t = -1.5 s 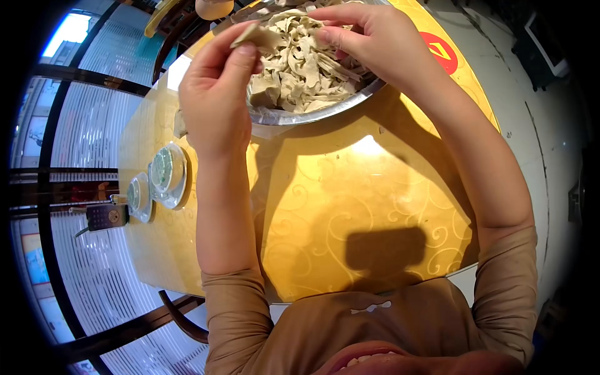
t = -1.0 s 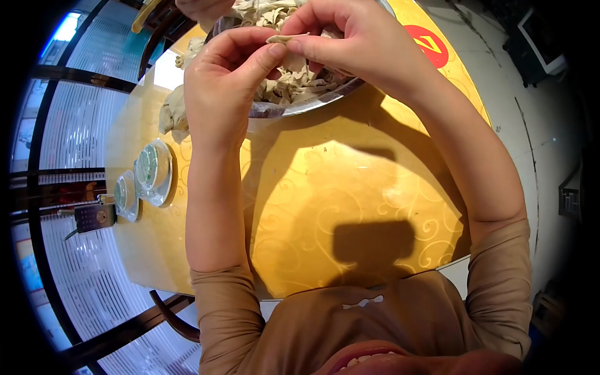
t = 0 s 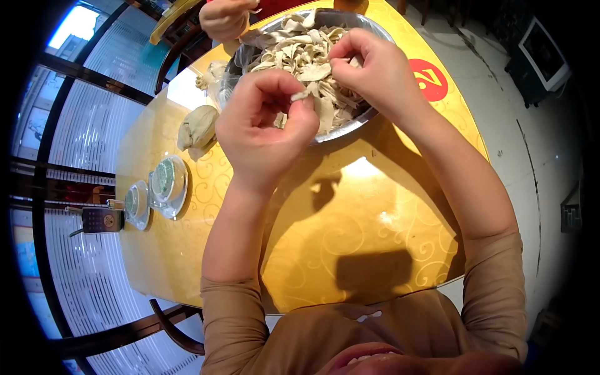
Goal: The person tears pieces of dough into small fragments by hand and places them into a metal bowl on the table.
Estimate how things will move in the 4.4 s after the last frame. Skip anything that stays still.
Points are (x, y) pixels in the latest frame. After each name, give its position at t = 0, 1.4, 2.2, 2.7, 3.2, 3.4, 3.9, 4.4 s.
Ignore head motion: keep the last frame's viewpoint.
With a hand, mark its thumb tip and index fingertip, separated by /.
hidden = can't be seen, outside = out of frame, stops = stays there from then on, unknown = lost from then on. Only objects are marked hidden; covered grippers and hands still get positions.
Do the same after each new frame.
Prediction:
flat pale dough piece: (314, 105) hidden (340, 105) (336, 109) (326, 115) (337, 109) (340, 109) (346, 113)
left hand: (304, 95)/(294, 88) (329, 213)/(350, 197) (353, 306)/(365, 312) (377, 306)/(390, 309) (368, 311)/(378, 314) (373, 310)/(383, 309) (383, 301)/(392, 298) (381, 302)/(386, 296)
right hand: (333, 63)/(335, 60) (308, 88)/(305, 87) (305, 84)/(300, 81) (300, 88)/(296, 86) (287, 97)/(287, 96) (298, 89)/(293, 89) (300, 89)/(297, 90) (304, 94)/(302, 94)

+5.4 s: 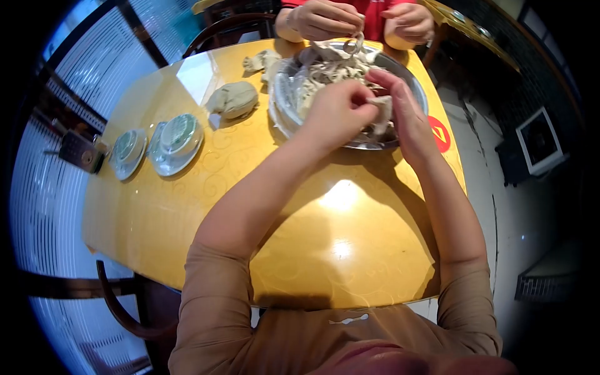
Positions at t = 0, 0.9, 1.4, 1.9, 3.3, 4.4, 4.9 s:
flat pale dough piece: (381, 110) (368, 98) (369, 105) (343, 83) (364, 98) (379, 103) (373, 93)
left hand: (376, 109)/(369, 102) (367, 108)/(362, 103) (365, 116)/(362, 114) (348, 94)/(351, 86) (369, 99)/(365, 99) (369, 106)/(365, 104) (368, 103)/(365, 98)
right hand: (397, 82)/(371, 75) (371, 111)/(369, 89) (368, 115)/(370, 104) (372, 108)/(374, 103) (370, 100)/(369, 99) (377, 108)/(376, 104) (377, 102)/(375, 101)

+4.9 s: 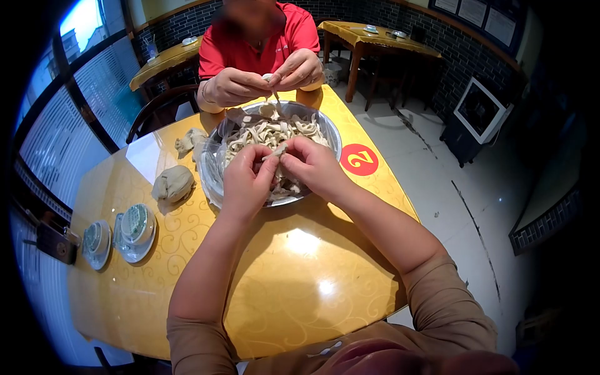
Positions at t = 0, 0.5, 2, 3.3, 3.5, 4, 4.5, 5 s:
flat pale dough piece: (278, 151) (276, 153) (252, 150) hidden hidden hidden hidden hidden
left hand: (276, 162)/(273, 158) (273, 161)/(276, 150) (250, 152)/(254, 145) (272, 159)/(267, 157) (275, 160)/(271, 159) (276, 168)/(270, 169) (265, 159)/(264, 159) (267, 162)/(258, 152)
right hand: (283, 158)/(284, 156) (279, 159)/(281, 159) (286, 165)/(283, 161) (282, 149)/(277, 142) (280, 154)/(275, 151) (281, 166)/(281, 159) (288, 155)/(291, 151) (286, 151)/(281, 143)

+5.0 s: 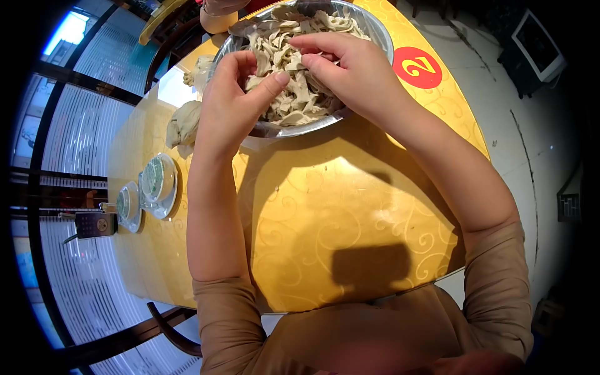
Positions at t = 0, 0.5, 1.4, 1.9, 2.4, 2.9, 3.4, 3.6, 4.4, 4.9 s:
crumpled pale dough piece: hidden (275, 64) (286, 71) (255, 58) (295, 59) (251, 54) hidden hidden hidden hidden
broad pale dough piece: hidden hidden hidden hidden hidden hidden hidden hidden (278, 73) (277, 52)
left hand: (282, 76)/(269, 65) (272, 73)/(271, 42) (286, 80)/(284, 71) (249, 60)/(249, 52) (288, 67)/(288, 60) (246, 57)/(245, 50) (253, 98)/(250, 85) (262, 98)/(251, 83) (261, 61)/(257, 39) (289, 77)/(275, 45)
right hand: (308, 57)/(300, 46) (295, 74)/(295, 65) (295, 80)/(302, 72) (307, 62)/(297, 56) (293, 72)/(288, 59) (309, 58)/(305, 52) (314, 61)/(296, 52) (309, 70)/(293, 62) (291, 77)/(292, 53) (296, 59)/(304, 35)

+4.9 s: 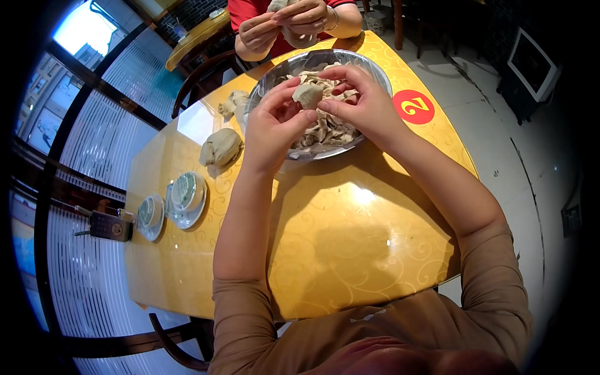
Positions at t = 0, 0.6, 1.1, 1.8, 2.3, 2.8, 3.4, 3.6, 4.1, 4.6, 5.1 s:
broad pale dough piece: (307, 95) (315, 98) (325, 102) (317, 102) (297, 94) (285, 96) (306, 104) (304, 108) (311, 105) (304, 103) (315, 105)
left hand: (316, 114)/(306, 89) (309, 109)/(307, 92) (320, 114)/(316, 102) (313, 110)/(309, 92) (266, 96)/(266, 81) (279, 91)/(286, 98) (309, 112)/(304, 106) (304, 110)/(300, 108) (309, 110)/(306, 109) (295, 95)/(294, 92) (315, 108)/(313, 105)
right hand: (321, 101)/(326, 83) (319, 104)/(318, 100) (326, 110)/(328, 103) (322, 109)/(324, 105) (334, 96)/(337, 92) (330, 103)/(317, 85) (320, 112)/(319, 106) (316, 118)/(318, 112) (325, 110)/(326, 107) (329, 101)/(323, 97) (323, 108)/(319, 99)

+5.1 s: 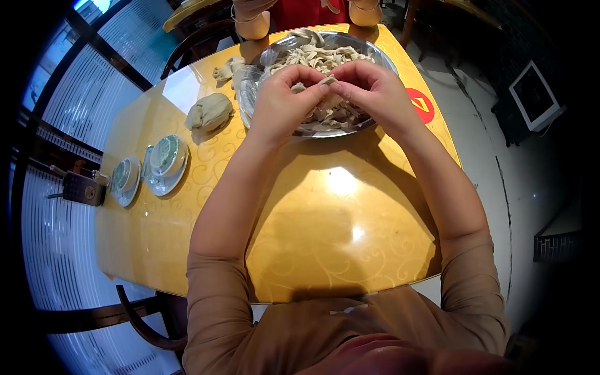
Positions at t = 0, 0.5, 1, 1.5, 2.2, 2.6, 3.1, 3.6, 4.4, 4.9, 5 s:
broad pale dough piece: (326, 82) (333, 84) (339, 87) (299, 57) hidden hidden hidden hidden hidden hidden hidden
thick pale dough piece: hidden hidden hidden hidden (315, 75) (322, 74) (323, 74) (333, 85) (317, 74) (330, 75) (331, 75)
left hand: (327, 85)/(324, 82) (331, 91)/(322, 87) (333, 94)/(325, 88) (300, 62)/(296, 59) (316, 80)/(313, 53) (324, 80)/(306, 50) (323, 82)/(319, 67) (338, 91)/(331, 81) (320, 80)/(320, 64) (324, 85)/(318, 72) (325, 86)/(319, 71)
right hand: (335, 87)/(331, 78) (337, 88)/(338, 85) (338, 85)/(341, 84) (341, 82)/(334, 75) (327, 85)/(330, 66) (334, 83)/(336, 79) (335, 85)/(334, 75) (343, 89)/(343, 82) (344, 76)/(336, 60) (336, 83)/(335, 73) (337, 81)/(336, 73)

